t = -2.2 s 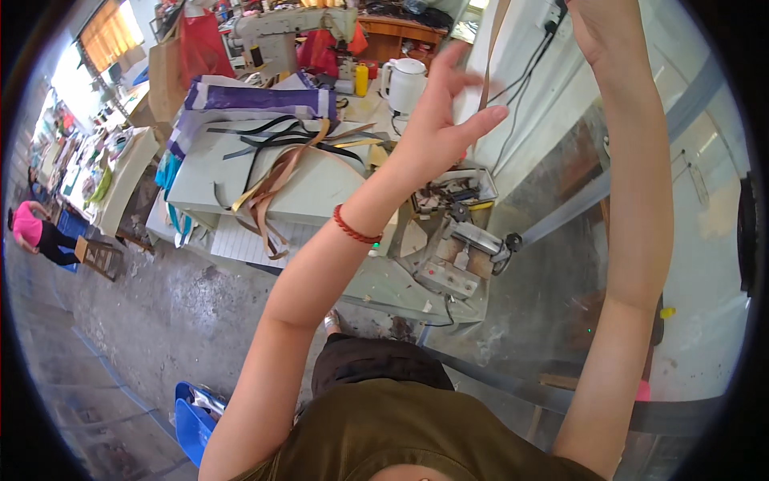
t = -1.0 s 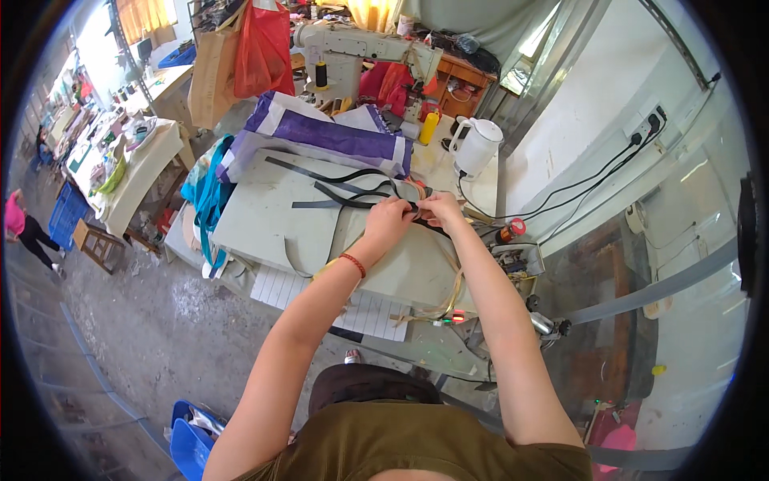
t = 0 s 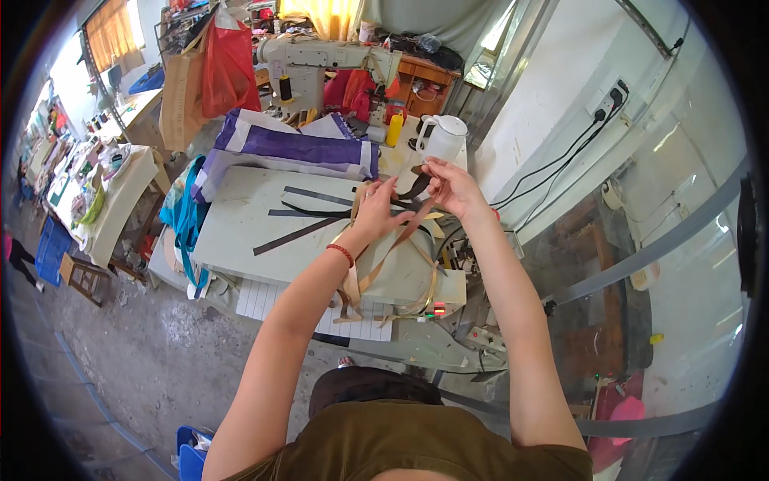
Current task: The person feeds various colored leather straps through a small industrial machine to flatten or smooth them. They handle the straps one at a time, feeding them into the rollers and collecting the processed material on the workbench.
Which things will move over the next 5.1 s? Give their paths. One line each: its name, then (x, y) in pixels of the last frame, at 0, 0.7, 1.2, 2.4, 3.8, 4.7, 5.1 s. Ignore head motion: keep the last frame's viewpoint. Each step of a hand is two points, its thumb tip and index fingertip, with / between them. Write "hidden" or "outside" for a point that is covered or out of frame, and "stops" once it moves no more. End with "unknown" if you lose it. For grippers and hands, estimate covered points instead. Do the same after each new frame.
reddish-brown leather strap: (401, 238) (476, 282) (481, 366) (511, 387) (498, 379) (514, 385) (513, 386)
small metal strap-folding guide: (509, 322) (509, 322) (509, 322) (495, 319) (506, 363) (523, 374) (522, 374)
black-handled scissors: hidden (368, 202) (375, 186) stops
left hand: (408, 210)/(397, 184) (370, 197)/(370, 179) (487, 330)/(497, 351) (493, 324)/(488, 327) (492, 382)/(495, 369) (514, 389)/(508, 392) (510, 390)/(504, 395)
right hand: (432, 163)/(428, 160) (538, 214)/(525, 194) (488, 377)/(500, 367) (533, 378)/(532, 373) (506, 370)/(512, 369) (520, 376)/(525, 376) (519, 377)/(524, 376)

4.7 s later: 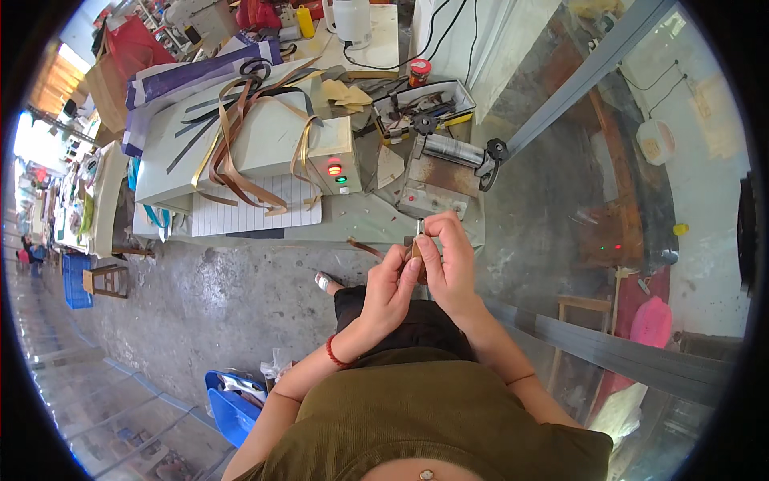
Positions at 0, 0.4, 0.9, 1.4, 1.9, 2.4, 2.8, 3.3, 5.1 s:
reddish-brown leather strap: (415, 253) (414, 254) (421, 253) (423, 247) (428, 220) (436, 191) (440, 188) (452, 142) (597, 74)
small metal strap-folding guide: (418, 233) (417, 232) (425, 239) (427, 236) (434, 211) (441, 178) stops
left hand: (417, 259)/(414, 265) (413, 261)/(410, 269) (418, 265)/(408, 275) (419, 260)/(416, 264) (426, 221)/(434, 237) (436, 184)/(442, 201) (438, 198)/(444, 212) (440, 196)/(445, 210) (487, 109)/(485, 96)
right hand: (419, 238)/(428, 237) (414, 239)/(426, 237) (434, 215)/(434, 221) (435, 214)/(433, 219) (490, 196)/(485, 185) (477, 159)/(477, 147) (441, 147)/(446, 149) (467, 82)/(467, 88) unknown

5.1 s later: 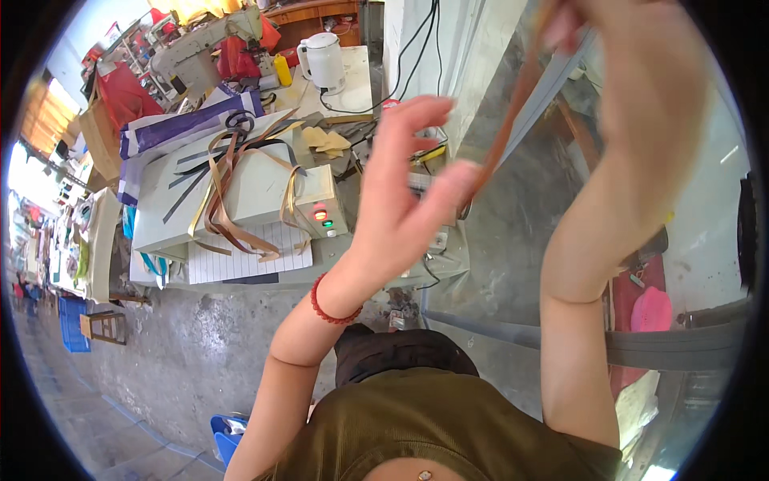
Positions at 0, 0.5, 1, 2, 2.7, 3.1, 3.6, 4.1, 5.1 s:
reddish-brown leather strap: (511, 114) (426, 217) (433, 268) (429, 223) (430, 222) (434, 206) (438, 145) (357, 72) (172, 188)
tan leather strap: (221, 202) (221, 202) (221, 202) (221, 202) (221, 202) (221, 202) (221, 202) (221, 202) (215, 183)
left hand: (439, 152)/(437, 140) (416, 222)/(439, 237) (426, 287)/(433, 293) (427, 242)/(434, 247) (429, 260)/(435, 265) (430, 267)/(435, 272) (414, 237)/(422, 241) (348, 131)/(356, 112) (148, 232)/(142, 228)
right hand: outside (442, 187)/(421, 186) (433, 235)/(427, 241) (434, 160)/(436, 161) (429, 166)/(431, 163) (442, 115)/(448, 108) (442, 72)/(452, 68) (301, 11)/outside (228, 168)/(240, 158)

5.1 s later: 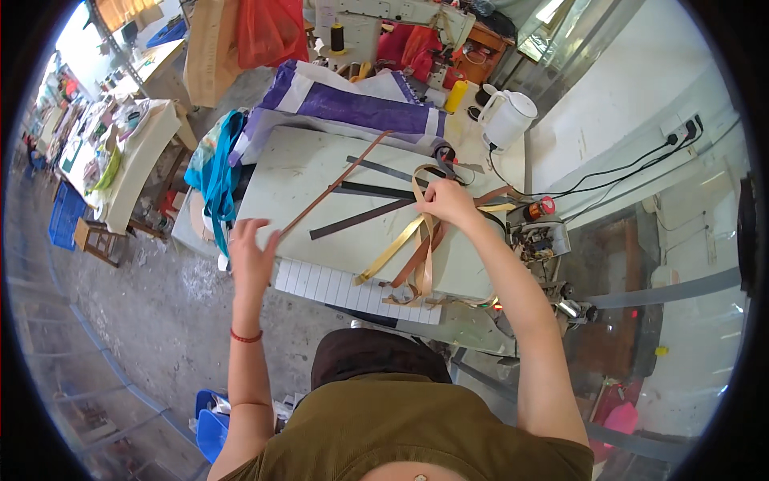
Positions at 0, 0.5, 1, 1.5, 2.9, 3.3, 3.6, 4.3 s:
tan leather strap: (427, 234) (425, 226) (536, 331) (522, 406) (564, 397) (571, 397) (568, 403) (567, 392)
small metal strap-folding guide: (547, 316) (547, 316) (547, 316) (547, 316) (554, 376) (563, 378) (565, 381) (561, 375)
left hand: (278, 235)/(270, 225) (423, 180)/(429, 185) (457, 352)/(453, 349) (420, 355)/(443, 338) (547, 391)/(550, 386) (554, 395)/(551, 394) (551, 392)/(543, 394) (544, 387)/(538, 389)
right hand: (417, 205)/(432, 199) (442, 212)/(428, 219) (647, 318)/(640, 309) (632, 421)/(629, 422) (555, 385)/(556, 382) (564, 385)/(565, 382) (564, 384)/(566, 384) (565, 356)/(559, 355)

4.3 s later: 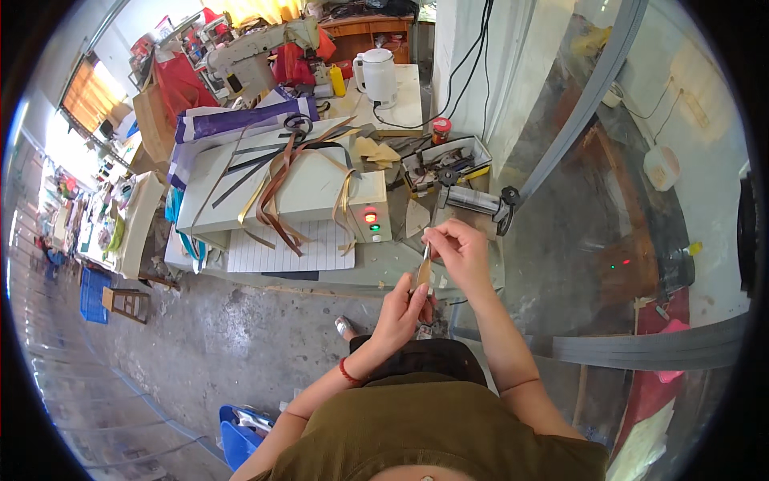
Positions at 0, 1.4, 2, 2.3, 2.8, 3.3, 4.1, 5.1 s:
tan leather strap: (423, 272) (464, 237) (467, 217) (474, 200) (484, 172) (492, 149) (481, 13) (239, 161)
small metal strap-folding guide: (427, 259) (465, 224) stops
left hand: (423, 285)/(424, 292) (458, 256)/(464, 269) (461, 255)/(468, 267) (463, 256)/(468, 266) (458, 262)/(464, 273) (458, 255)/(463, 266) (460, 96)/(429, 79) (194, 211)/(189, 207)
right hand: (429, 236)/(426, 238) (473, 193)/(477, 191) (481, 152)/(486, 148) (498, 122)/(501, 119) (518, 79)/(522, 74) (529, 29)/(532, 25) outside (294, 106)/(299, 106)

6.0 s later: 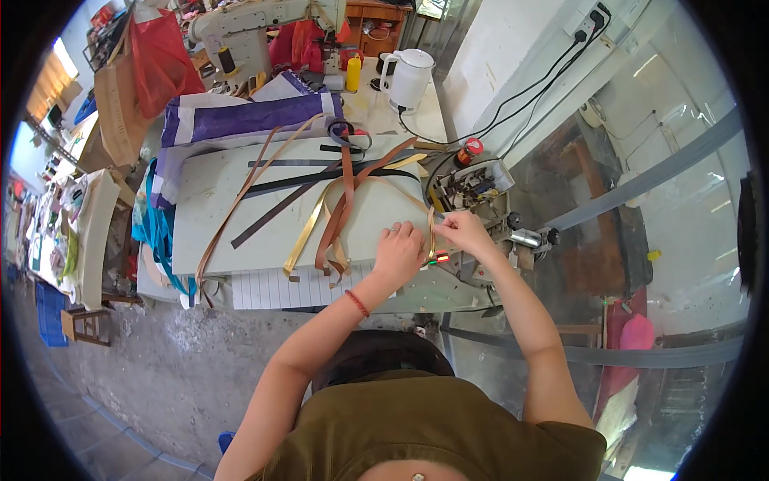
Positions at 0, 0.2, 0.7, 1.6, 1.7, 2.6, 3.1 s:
gold leather strap: (430, 222) (431, 229) (441, 229) (538, 262) (534, 269) (512, 279) (510, 288)
left hand: (421, 248)/(418, 242) (427, 241)/(421, 241) (430, 241)/(421, 245) (498, 295)/(501, 306) (490, 305)/(494, 316) (501, 314)/(504, 325) (502, 328)/(505, 338)
right hand: (436, 228)/(445, 233) (430, 233)/(436, 245) (439, 228)/(444, 231) (540, 238)/(527, 238) (540, 242)/(528, 245) (526, 227)/(526, 228) (496, 213)/(495, 212)

